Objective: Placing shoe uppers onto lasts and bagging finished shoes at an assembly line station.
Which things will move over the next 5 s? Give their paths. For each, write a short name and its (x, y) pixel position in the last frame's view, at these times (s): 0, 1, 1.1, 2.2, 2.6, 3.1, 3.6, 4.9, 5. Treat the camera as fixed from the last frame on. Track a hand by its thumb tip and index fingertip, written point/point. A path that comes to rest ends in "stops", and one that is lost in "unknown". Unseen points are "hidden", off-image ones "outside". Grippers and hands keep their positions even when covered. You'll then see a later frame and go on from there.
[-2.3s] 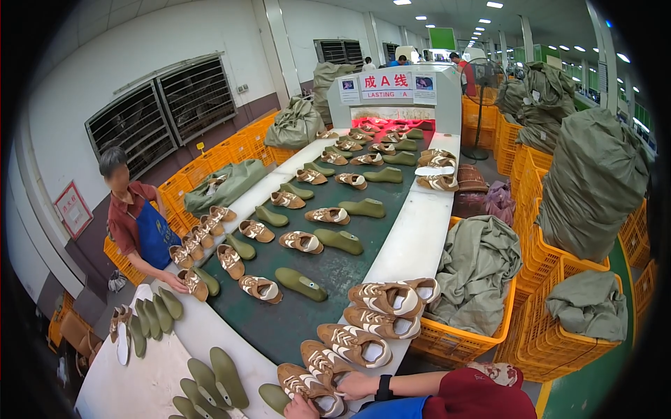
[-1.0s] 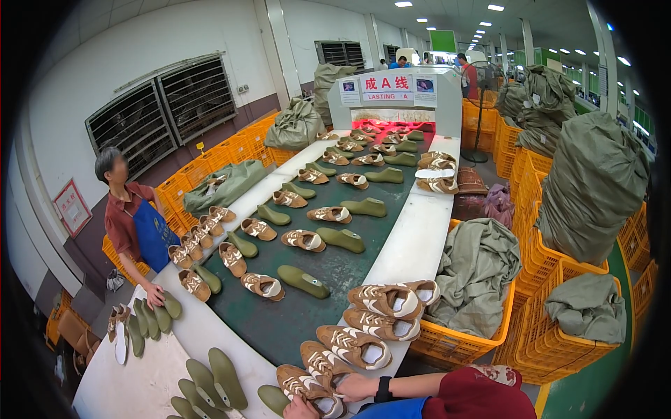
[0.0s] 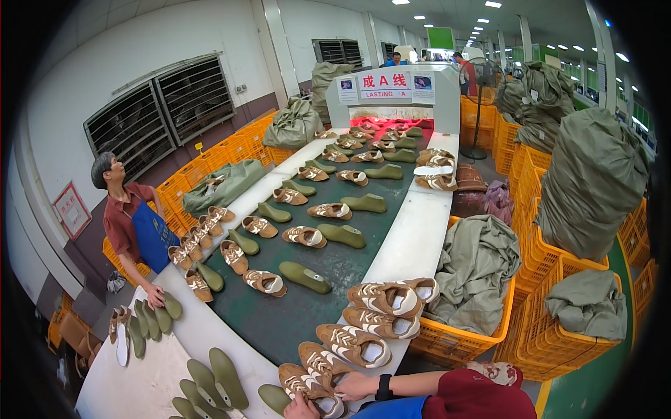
brown and white shoe upper: (309, 389) (308, 392) (307, 393) (309, 393) (309, 394) (307, 395) (308, 393) (303, 400) (294, 404)
left hand: (310, 401)/(302, 395) (310, 401)/(301, 401) (309, 401)/(301, 401) (311, 406)/(306, 409) (310, 407)/(306, 409) (309, 407)/(307, 408) (310, 408)/(307, 409) (306, 413)/(302, 414) (299, 415)/(294, 414)
right hand: (345, 399)/(343, 392) (343, 401)/(339, 393) (342, 401)/(339, 394) (319, 412)/(308, 406) (313, 409)/(310, 405) (310, 408)/(310, 406) (312, 408)/(312, 405) (308, 412)/(306, 409) (301, 414)/(300, 411)

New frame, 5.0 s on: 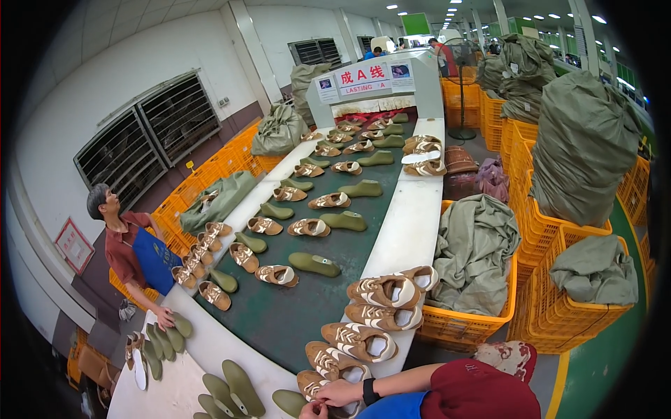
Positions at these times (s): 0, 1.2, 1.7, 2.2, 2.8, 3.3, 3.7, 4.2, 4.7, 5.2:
brown and white shoe upper: (318, 389) (307, 398) stops
brown and white shoe upper: (359, 341) (359, 341) (359, 341) (359, 341) (359, 341) (359, 341) (359, 341) (359, 341) (359, 341) (354, 327)
green shoe last: (289, 402) (289, 402) (289, 402) (289, 402) (301, 410) (294, 408) (275, 324) (283, 313) (286, 307) (286, 307)
left hand: (324, 404)/(319, 404) (309, 409)/(297, 403) (310, 410)/(297, 407) (318, 407)/(304, 404) outside/(292, 416) outside/(267, 415) outside outside outside outside
right hand: (325, 403)/(324, 400) (316, 401)/(303, 398) (320, 403)/(314, 403) (326, 403)/(320, 403) outside (283, 400)/(278, 398) (274, 327)/(268, 323) (299, 318)/(294, 320) (327, 351)/(327, 351) (353, 329)/(354, 336)

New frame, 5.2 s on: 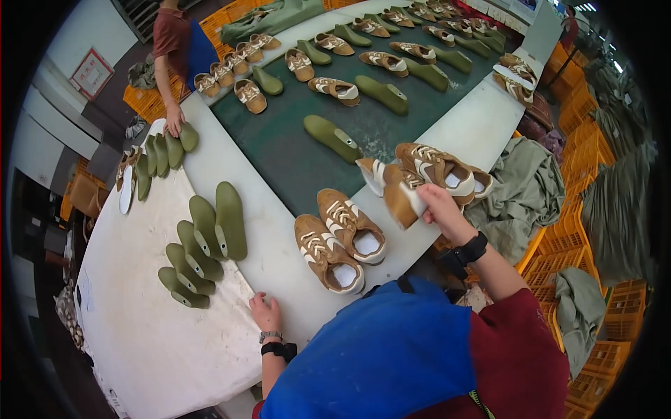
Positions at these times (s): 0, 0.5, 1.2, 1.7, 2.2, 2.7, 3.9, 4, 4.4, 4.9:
brown and white shoe upper: (351, 225) (351, 225) (351, 225) (351, 225) (351, 225) (351, 225) (337, 243) (338, 244) (342, 250) (310, 230)
brown and white shoe upper: (394, 189) (316, 147) (282, 125) (299, 116) stops
green shoe last: (231, 220) (231, 220) (231, 220) (229, 214) (277, 175) (283, 183) (293, 178) stops
left hand: (272, 301)/(264, 295) (275, 298)/(265, 294) (278, 301)/(267, 300) (280, 295)/(269, 295) (276, 294)/(266, 294) (277, 294)/(265, 293) (271, 241)/(258, 226) (271, 241)/(263, 230) (255, 244)/(274, 243) (314, 256)/(291, 232)
right hand: (420, 189)/(414, 198) (368, 132)/(358, 142) (299, 155)/(286, 143) (228, 252)/(229, 245) (294, 189)/(293, 190) (309, 209)/(301, 208) (401, 215)/(381, 226) (401, 216)/(380, 227) (398, 216)/(371, 227) (361, 288)/(365, 272)

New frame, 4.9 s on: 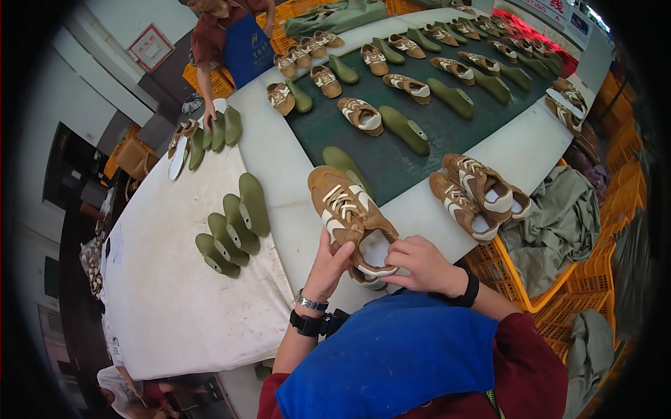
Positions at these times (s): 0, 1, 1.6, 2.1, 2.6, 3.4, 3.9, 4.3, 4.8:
brown and white shoe upper: (352, 220) (379, 236) (378, 234) (377, 233) (375, 226) (373, 215) (323, 155) (314, 144) (314, 144)
pair of green shoe lasts: (247, 214) (247, 214) (244, 211) (262, 221) (296, 228) stops
pair of green shoe lasts: (222, 247) (222, 247) (222, 247) (222, 247) (216, 240) (243, 256) (259, 267) stops
left hand: (352, 243)/(334, 218) (291, 233)/(271, 218) (257, 215)/(244, 223) (275, 235)/(268, 242) (243, 240)/(220, 235) (253, 271)/(246, 279) (268, 277)/(252, 275) (262, 276)/(254, 279) (257, 274)/(246, 275)

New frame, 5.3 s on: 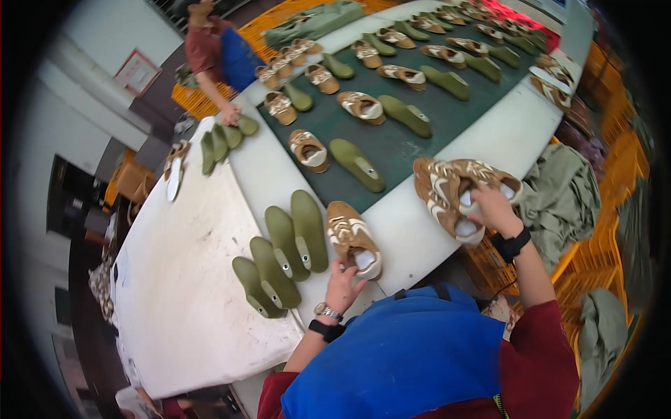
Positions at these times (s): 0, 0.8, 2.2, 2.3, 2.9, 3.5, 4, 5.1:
brown and white shoe upper: (451, 189) (405, 237) hidden hidden hidden hidden hidden hidden
brown and white shoe upper: (445, 213) (436, 197) hidden hidden hidden hidden hidden hidden
left hand: (364, 283)/(356, 268) (366, 287)/(357, 274) outside outside outside outside unknown
right hand: (471, 216)/(473, 202) (472, 213)/(472, 193) outside outside outside outside unknown

